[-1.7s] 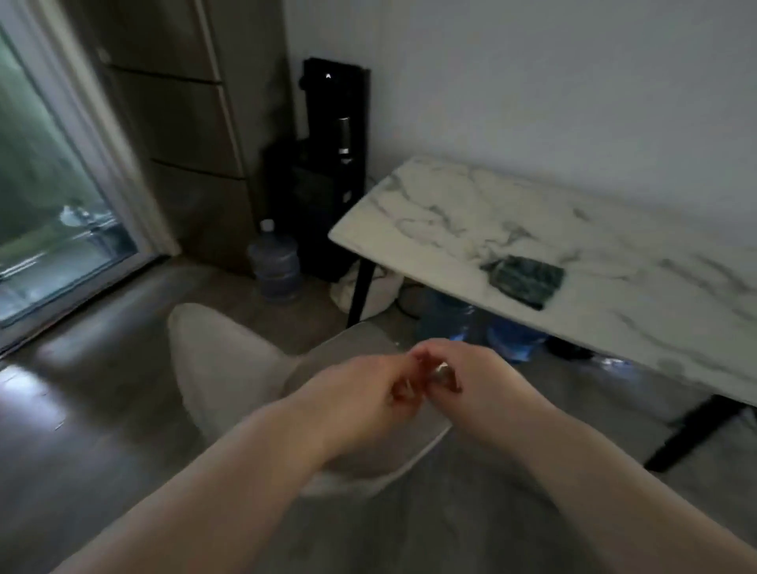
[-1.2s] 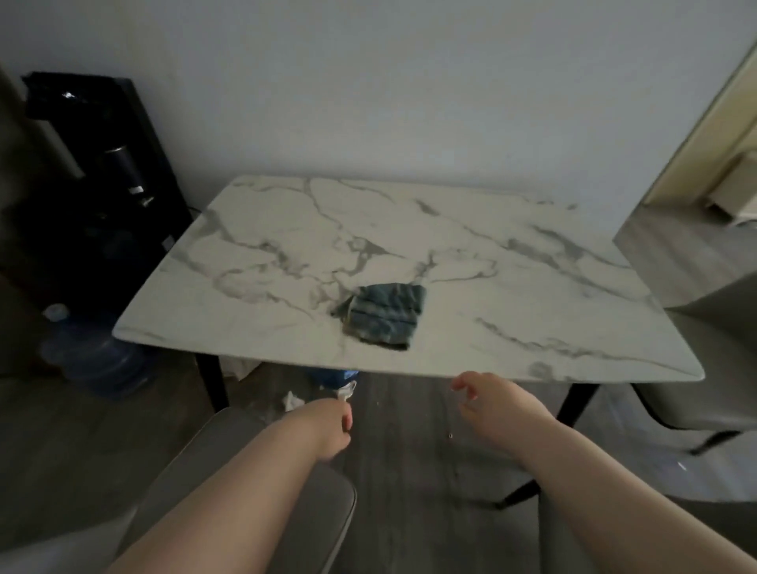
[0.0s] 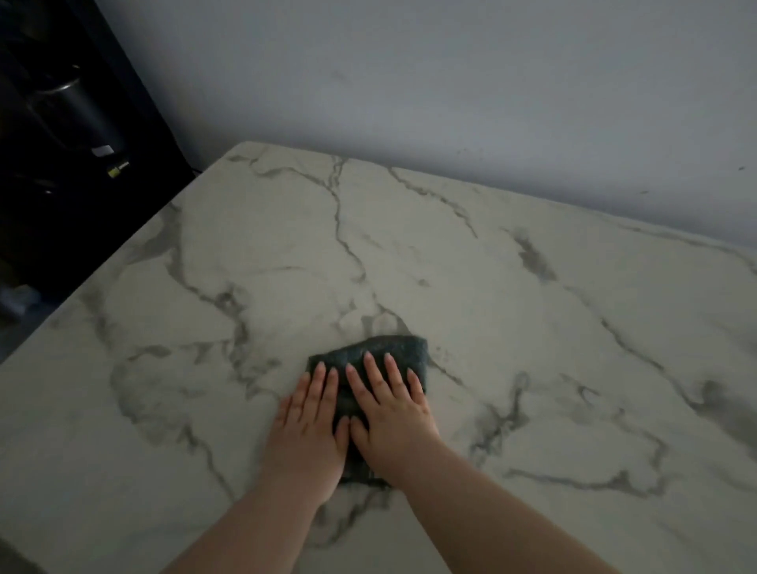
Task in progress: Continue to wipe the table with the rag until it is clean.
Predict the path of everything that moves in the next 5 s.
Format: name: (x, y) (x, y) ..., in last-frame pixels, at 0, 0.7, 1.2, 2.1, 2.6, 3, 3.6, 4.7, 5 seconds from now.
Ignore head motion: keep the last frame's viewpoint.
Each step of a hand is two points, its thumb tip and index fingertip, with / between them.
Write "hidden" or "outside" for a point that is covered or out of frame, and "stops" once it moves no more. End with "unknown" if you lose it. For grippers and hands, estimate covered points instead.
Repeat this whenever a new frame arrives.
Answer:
dark green rag: (367, 402) (465, 340) (418, 460) (357, 309) (466, 305) (306, 340) (273, 406) (490, 342) (522, 278)
left hand: (345, 422)/(330, 388) (447, 334)/(446, 294) (398, 462)/(400, 412) (348, 313)/(334, 277) (452, 305)/(452, 270) (293, 353)/(289, 313) (270, 424)/(254, 380) (480, 345)/(478, 302) (511, 283)/(509, 250)
right hand: (350, 415)/(348, 362) (455, 338)/(465, 302) (405, 470)/(425, 408) (352, 310)/(349, 279) (457, 306)/(462, 274) (298, 346)/(297, 305) (271, 417)/(270, 371) (483, 343)/(489, 306) (517, 280)/(521, 253)

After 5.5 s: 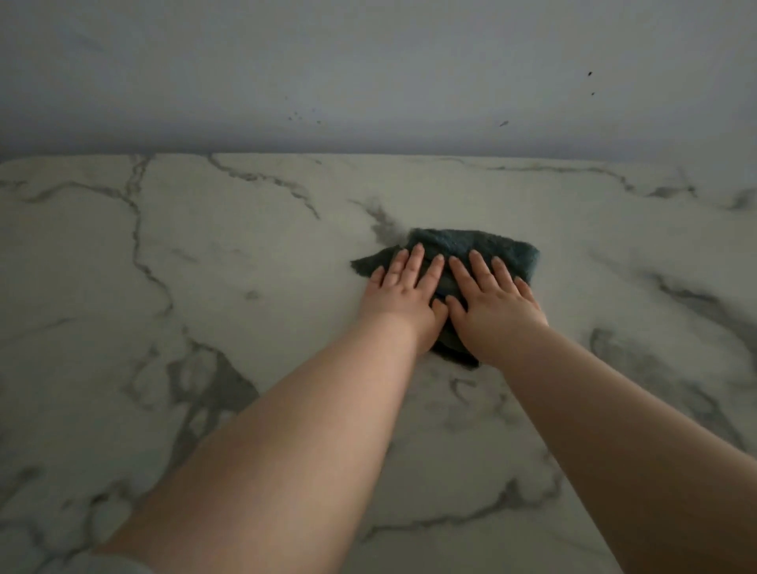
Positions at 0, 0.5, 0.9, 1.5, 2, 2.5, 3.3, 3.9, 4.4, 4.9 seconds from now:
dark green rag: (455, 290) (450, 289) (349, 241) (458, 229) (354, 228) (438, 315) outside outside outside outside
left hand: (441, 293)/(438, 248) (431, 296)/(434, 253) (334, 249)/(328, 215) (436, 230)/(440, 200) (345, 235)/(337, 204) (427, 324)/(422, 281) outside outside outside outside
right hand: (448, 293)/(454, 252) (435, 291)/(444, 249) (340, 243)/(341, 210) (442, 226)/(453, 196) (352, 230)/(350, 199) (433, 322)/(436, 279) outside outside outside outside

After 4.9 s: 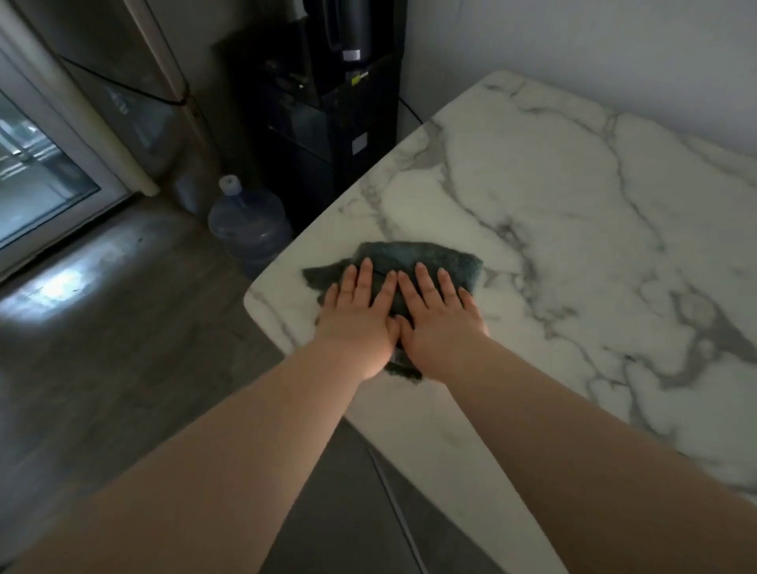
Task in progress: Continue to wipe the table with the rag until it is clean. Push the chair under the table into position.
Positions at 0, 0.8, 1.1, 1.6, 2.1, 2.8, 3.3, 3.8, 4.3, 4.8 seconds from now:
dark green rag: (400, 302) (464, 188) (470, 195) (556, 363) (748, 558) outside outside outside outside outside
left hand: (397, 309)/(391, 264) (459, 189)/(457, 162) (466, 198)/(464, 170) (550, 369)/(555, 320) outside/(748, 498) outside outside outside outside unknown
right hand: (396, 311)/(402, 269) (465, 192)/(468, 163) (476, 201)/(477, 172) (558, 373)/(566, 327) outside outside outside outside unknown

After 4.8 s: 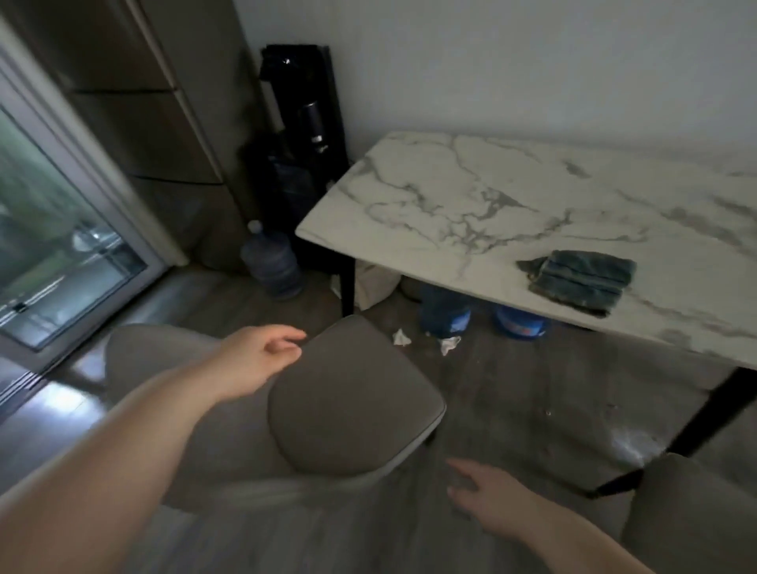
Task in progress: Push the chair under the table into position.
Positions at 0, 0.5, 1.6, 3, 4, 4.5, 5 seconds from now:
grey padded chair: (296, 420) (296, 420) (367, 340) (389, 310) (399, 305) stops
left hand: (302, 352)/(312, 339) (113, 367)/(109, 372) (283, 302)/(286, 299) (337, 236)/(295, 239) (391, 248)/(394, 219) (673, 443)/(672, 440) outside
right hand: (446, 483)/(447, 451) (226, 464)/(241, 506) (378, 345)/(375, 344) (424, 270)/(430, 286) (431, 263)/(450, 280) outside unknown

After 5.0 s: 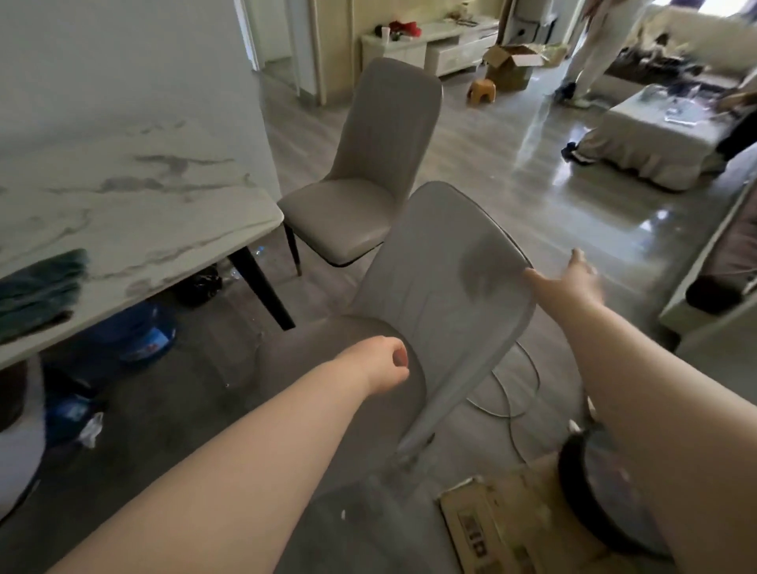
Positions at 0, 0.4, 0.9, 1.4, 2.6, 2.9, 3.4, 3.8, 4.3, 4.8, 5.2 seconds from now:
grey padded chair: (408, 343) (406, 335) (354, 350) (246, 425) (163, 433) (173, 389) (141, 387) (112, 376) (104, 365) stops
left hand: (405, 368)/(405, 365) (472, 354)/(439, 292) (398, 342)/(395, 279) (128, 492)/(171, 437) outside outside outside outside outside outside outside
right hand: (528, 268)/(577, 252) (500, 283)/(508, 299) (396, 274)/(401, 291) (347, 344)/(369, 361) (193, 395)/(189, 404) (198, 326)/(198, 333) (147, 309)/(143, 314) (117, 299)/(112, 301) (103, 279)/(101, 286) (120, 278)/(133, 296) (110, 258)/(152, 274)

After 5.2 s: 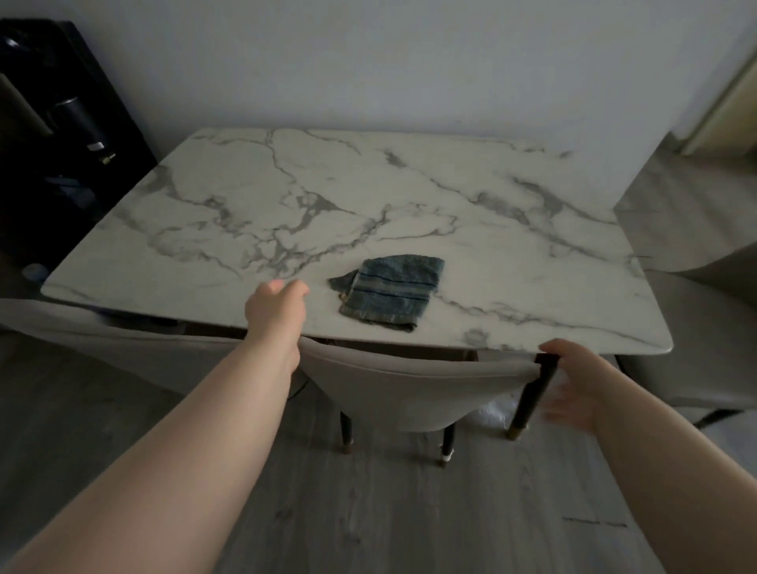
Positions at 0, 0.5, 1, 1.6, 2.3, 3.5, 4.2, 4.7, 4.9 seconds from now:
grey padded chair: (700, 331) (700, 331) (700, 331) (700, 331) outside outside (750, 198) (751, 200) (749, 205)
left hand: (299, 284)/(291, 287) outside outside outside outside outside outside outside outside
right hand: (526, 347)/(534, 369) outside outside outside outside outside (741, 136)/(716, 157) (733, 155)/(734, 152) (734, 159)/(734, 159)

